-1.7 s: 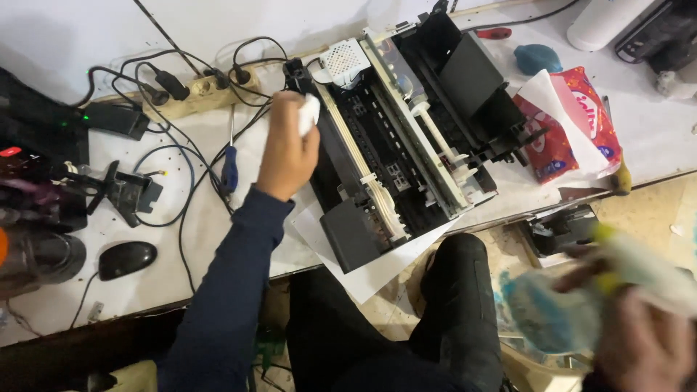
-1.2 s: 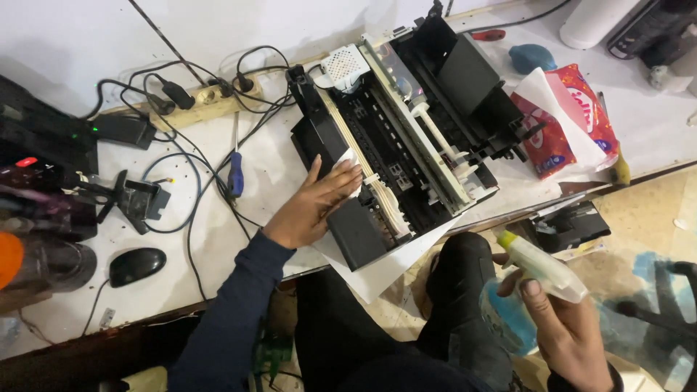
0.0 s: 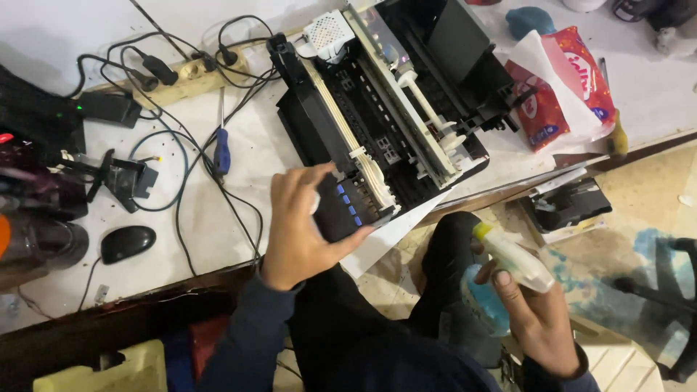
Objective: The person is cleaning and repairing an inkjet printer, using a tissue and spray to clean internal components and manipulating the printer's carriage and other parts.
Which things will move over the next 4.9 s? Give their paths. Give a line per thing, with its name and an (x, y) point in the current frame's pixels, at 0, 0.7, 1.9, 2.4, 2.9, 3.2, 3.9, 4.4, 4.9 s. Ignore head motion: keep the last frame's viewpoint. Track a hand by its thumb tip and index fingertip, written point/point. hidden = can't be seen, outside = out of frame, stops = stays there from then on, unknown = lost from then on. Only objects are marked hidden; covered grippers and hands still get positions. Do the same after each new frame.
spray bottle with blue liquid: (499, 283) (412, 318) (469, 332) (478, 327) (526, 316) outside outside stops
crumpled white tissue: (315, 203) (319, 281) (423, 280) (435, 270) (452, 271) (384, 288) (351, 305) (501, 277) (384, 196)
dark grey ink tank lid: (330, 212) (296, 232) stops
left hand: (366, 229)/(328, 171) (285, 286)/(292, 260) (413, 295)/(414, 263) (424, 281)/(425, 247) (435, 278)/(443, 250) (367, 302)/(375, 269) (321, 309)/(313, 281) (400, 279)/(400, 252) (351, 221)/(359, 220)
right hand: (498, 272)/(487, 234) (415, 331)/(405, 312) (453, 310)/(451, 307) (466, 307)/(460, 302) (524, 296)/(514, 293) outside outside (494, 282)/(496, 268) (388, 199)/(383, 177)

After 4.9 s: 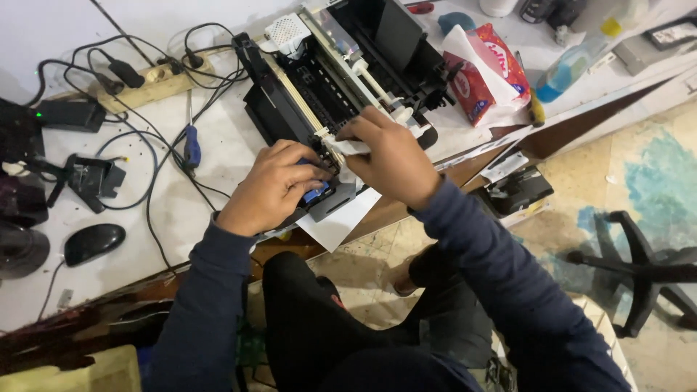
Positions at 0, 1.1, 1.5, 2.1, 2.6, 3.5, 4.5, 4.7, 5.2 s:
crumpled white tissue: (346, 152) (365, 138) (363, 145) (306, 161) (314, 170) (317, 174) (318, 184) (318, 184) (325, 178)
left hand: (319, 180)/(326, 179) (282, 198)/(277, 198) (303, 158)/(304, 163) (299, 211)/(275, 166) (313, 219)/(271, 150) stops
right hand: (350, 156)/(344, 135) (377, 138)/(373, 125) (374, 151)/(374, 137) (317, 167)/(316, 163) (315, 166)/(315, 166) (317, 171)/(313, 165) (316, 168)/(315, 167) (319, 181)/(316, 177) (331, 173)/(326, 170)

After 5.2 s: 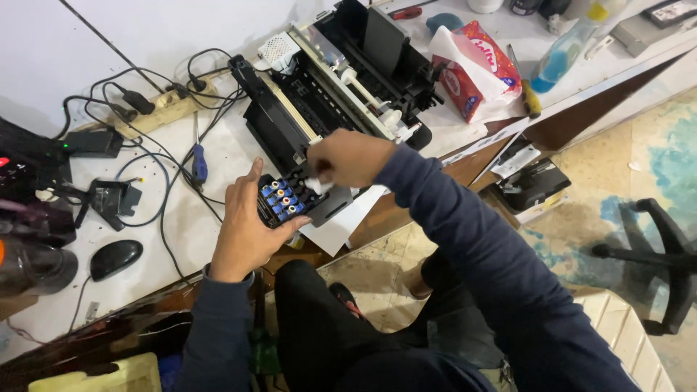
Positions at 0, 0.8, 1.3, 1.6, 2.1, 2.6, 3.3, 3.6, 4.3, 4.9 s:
crumpled white tissue: (317, 183) (406, 206) (403, 205) (324, 165) (286, 168) (285, 172) (318, 186) (296, 193) (307, 170) (343, 129)
left hand: (309, 225)/(258, 159) (401, 225)/(399, 162) (389, 254)/(373, 225) (293, 228)/(233, 203) (306, 212)/(228, 175) (307, 210)/(226, 171) (309, 212)/(223, 172) (308, 213)/(223, 173) (308, 212)/(222, 171) (305, 217)/(221, 173)
right hand: (322, 177)/(318, 175) (420, 210)/(385, 179) (391, 223)/(385, 213) (327, 174)/(331, 157) (294, 170)/(303, 172) (294, 180)/(299, 176) (322, 176)/(319, 178) (298, 188)/(305, 189) (313, 172)/(315, 171) (345, 158)/(341, 157)

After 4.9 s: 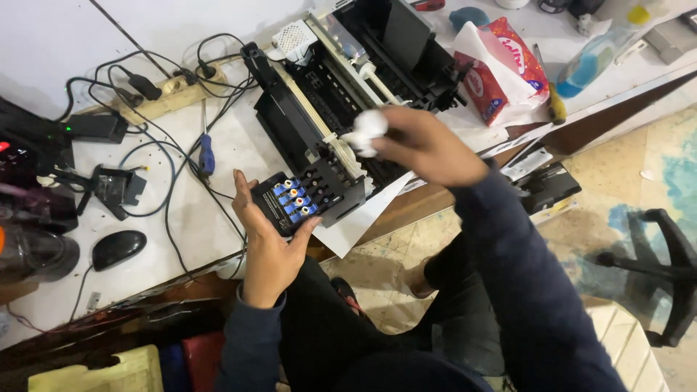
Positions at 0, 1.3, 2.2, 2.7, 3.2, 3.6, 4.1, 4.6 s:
crumpled white tissue: (366, 132) (437, 244) (310, 166) (317, 162) (303, 174) (328, 159) (433, 261) (432, 282)
dark grey ink tank lid: (269, 205) (303, 205) (281, 207) (278, 210) (277, 209) (282, 206) (326, 192) (317, 178)
left hand: (318, 220)/(234, 172) (353, 221)/(316, 156) (320, 224)/(241, 168) (318, 224)/(228, 171) (318, 223)/(226, 171) (326, 223)/(240, 163) (349, 208)/(323, 149) (362, 224)/(289, 183)
right hand: (366, 163)/(361, 161) (435, 246)/(425, 244) (307, 188)/(315, 181) (317, 169)/(327, 168) (316, 167)/(324, 168) (324, 179)/(336, 182) (429, 256)/(436, 261) (442, 273)/(430, 276)

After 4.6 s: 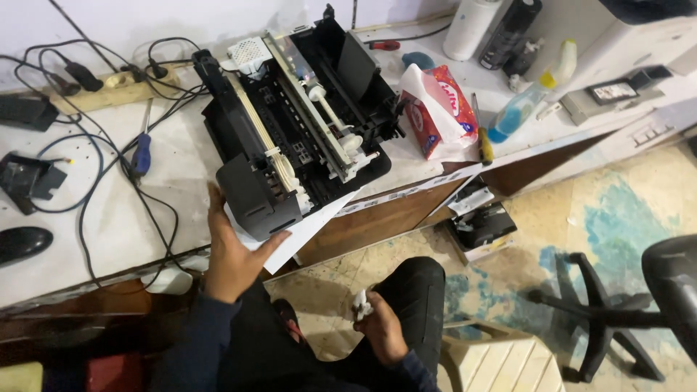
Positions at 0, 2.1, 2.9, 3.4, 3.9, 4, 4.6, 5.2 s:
crumpled white tissue: (362, 305) (313, 202) (291, 203) (300, 204) (353, 131) (382, 87) (317, 75) (266, 108)
open black inkjet printer: (300, 122) (266, 95) (263, 86) (258, 84) (254, 81) (254, 77) (258, 71) (256, 69)
left hand: (287, 238)/(213, 188) (180, 111)/(153, 89) (132, 159)/(106, 152) unknown
right hand: (372, 296)/(361, 299) (313, 230)/(303, 226) (295, 198)/(294, 194) (307, 202)/(304, 201) (355, 141)/(361, 125) (378, 105)/(391, 87) (324, 90)/(327, 77) (284, 115)/(277, 101)

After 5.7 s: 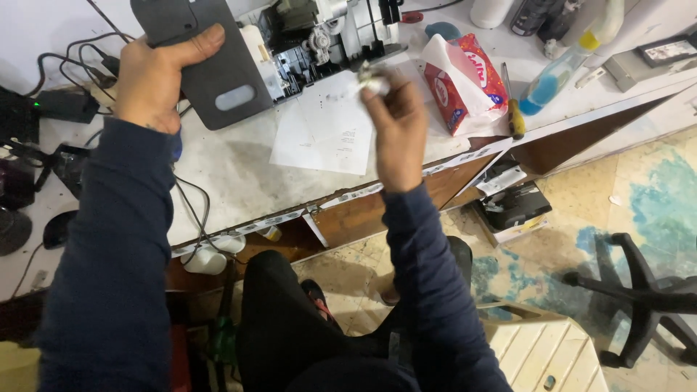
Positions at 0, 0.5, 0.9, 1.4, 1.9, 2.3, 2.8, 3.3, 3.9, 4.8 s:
crumpled white tissue: (370, 82) (329, 38) (347, 47) (338, 45) (331, 40) (332, 38) (333, 46) (337, 43) (338, 47) (387, 129)
open black inkjet printer: (278, 49) (278, 50) (278, 49) (277, 49) (279, 49) (280, 49) (281, 49) (281, 49) (283, 50) (298, 79)
left hand: (220, 36)/(208, 23) (219, 42)/(207, 30) (223, 43)/(209, 29) (224, 43)/(211, 31) (225, 45)/(211, 29) (227, 45)/(212, 30) (230, 46)/(213, 31) (231, 48)/(215, 32) (234, 48)/(219, 32) (305, 138)/(248, 109)
right hand: (362, 93)/(367, 71) (328, 35)/(349, 29) (346, 46)/(349, 42) (334, 42)/(329, 35) (340, 44)/(337, 41) (340, 45)/(335, 35) (319, 53)/(335, 41) (334, 54)/(339, 41) (336, 53)/(338, 43) (380, 132)/(390, 125)

